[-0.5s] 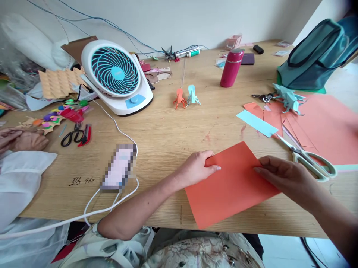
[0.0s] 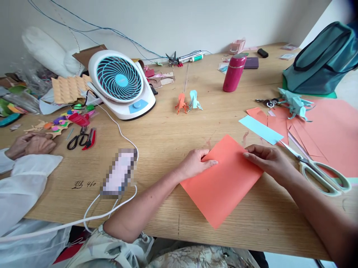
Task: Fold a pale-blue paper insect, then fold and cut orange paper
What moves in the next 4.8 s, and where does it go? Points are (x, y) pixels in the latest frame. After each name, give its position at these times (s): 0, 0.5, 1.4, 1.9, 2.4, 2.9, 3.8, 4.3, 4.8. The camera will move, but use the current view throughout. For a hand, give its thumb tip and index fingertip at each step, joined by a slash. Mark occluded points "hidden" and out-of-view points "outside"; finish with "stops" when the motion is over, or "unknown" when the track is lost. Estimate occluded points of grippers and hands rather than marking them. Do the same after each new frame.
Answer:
folded orange paper sheet: (222, 180) (221, 179) (221, 178) (219, 175) (216, 176) (216, 181) (220, 194) (223, 190) (226, 179)
left hand: (217, 163)/(208, 166) (218, 159)/(204, 164) (217, 157)/(203, 163) (217, 155)/(201, 161) (216, 155)/(207, 162) (217, 159)/(198, 162) (222, 173)/(211, 178) (216, 171)/(207, 176) (211, 161)/(202, 165)
right hand: (242, 154)/(243, 159) (242, 155)/(244, 162) (241, 154)/(245, 160) (245, 153)/(244, 157) (245, 152)/(246, 159) (242, 153)/(242, 161) (237, 159)/(242, 168) (243, 156)/(245, 165) (247, 152)/(248, 159)

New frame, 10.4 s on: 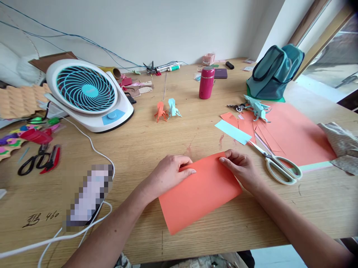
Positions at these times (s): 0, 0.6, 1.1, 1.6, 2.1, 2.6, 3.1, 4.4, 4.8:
right hand: (220, 158)/(224, 165) (220, 159)/(222, 165) (219, 159)/(221, 165) (218, 160)/(222, 165) (215, 160)/(219, 166) (212, 164)/(212, 167) (204, 171)/(205, 174) (202, 163)/(202, 166) (202, 163)/(203, 166)

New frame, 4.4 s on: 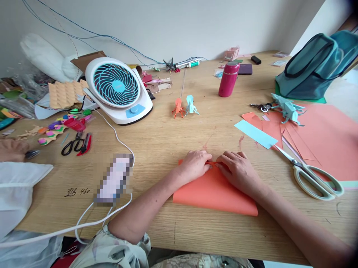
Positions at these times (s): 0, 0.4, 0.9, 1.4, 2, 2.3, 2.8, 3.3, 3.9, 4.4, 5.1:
folded orange paper sheet: (214, 188) (214, 188) (213, 181) (214, 174) (215, 174) (215, 174) (215, 174) (217, 182) (215, 182) (216, 182) (219, 182)
left hand: (211, 166)/(209, 168) (210, 165)/(209, 167) (196, 160)/(194, 162) (202, 146)/(196, 150) (203, 144)/(199, 149) (203, 144)/(198, 150) (202, 144)/(199, 149) (194, 158)/(192, 162) (192, 158)/(194, 154) (205, 166)/(209, 169) (225, 185)/(219, 171)
right hand: (218, 163)/(218, 165) (218, 163)/(218, 165) (224, 159)/(222, 163) (233, 156)/(231, 159) (236, 156)/(235, 159) (234, 156)/(234, 160) (233, 156)/(234, 160) (226, 161)/(227, 164) (224, 161)/(226, 159) (234, 167)/(227, 171) (237, 174)/(222, 168)

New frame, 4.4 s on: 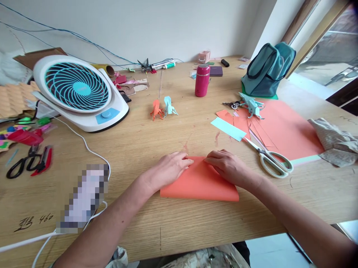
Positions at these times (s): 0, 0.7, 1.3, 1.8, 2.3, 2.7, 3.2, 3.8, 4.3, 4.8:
left hand: (186, 165)/(191, 168) (205, 180)/(200, 168) (207, 183)/(202, 169) (193, 172)/(201, 169) (195, 172)/(202, 168) (192, 171)/(202, 168) (195, 176)/(202, 167) (201, 191)/(203, 166) (197, 201)/(203, 165) (196, 199)/(204, 167)
right hand: (213, 162)/(207, 167) (216, 168)/(202, 165) (216, 171)/(203, 167) (197, 202)/(193, 189) (190, 206)/(191, 178) (188, 218)/(191, 188) (185, 231)/(190, 199) (190, 228)/(192, 205) (211, 218)/(205, 207) (203, 221)/(201, 200)

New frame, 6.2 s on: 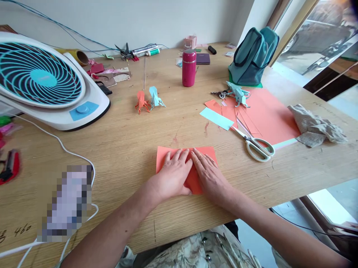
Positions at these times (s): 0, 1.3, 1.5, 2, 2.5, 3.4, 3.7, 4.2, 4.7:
folded orange paper sheet: (188, 170) (188, 171) (188, 169) (187, 169) (187, 171) (188, 171) (188, 172) (188, 171) (197, 170)
left hand: (189, 192)/(195, 158) (190, 190)/(190, 158) (191, 188)/(193, 168) (202, 223)/(194, 187) (199, 237)/(187, 189) (173, 231)/(159, 194) (188, 197)/(183, 171) (186, 172)/(182, 154) (191, 167)/(183, 150)
right hand: (197, 172)/(190, 151) (192, 170)/(189, 153) (193, 170)/(190, 154) (192, 170)/(191, 153) (192, 170)/(190, 154) (192, 169)/(189, 154) (191, 170)/(189, 154) (193, 170)/(191, 153) (208, 163)/(212, 146)

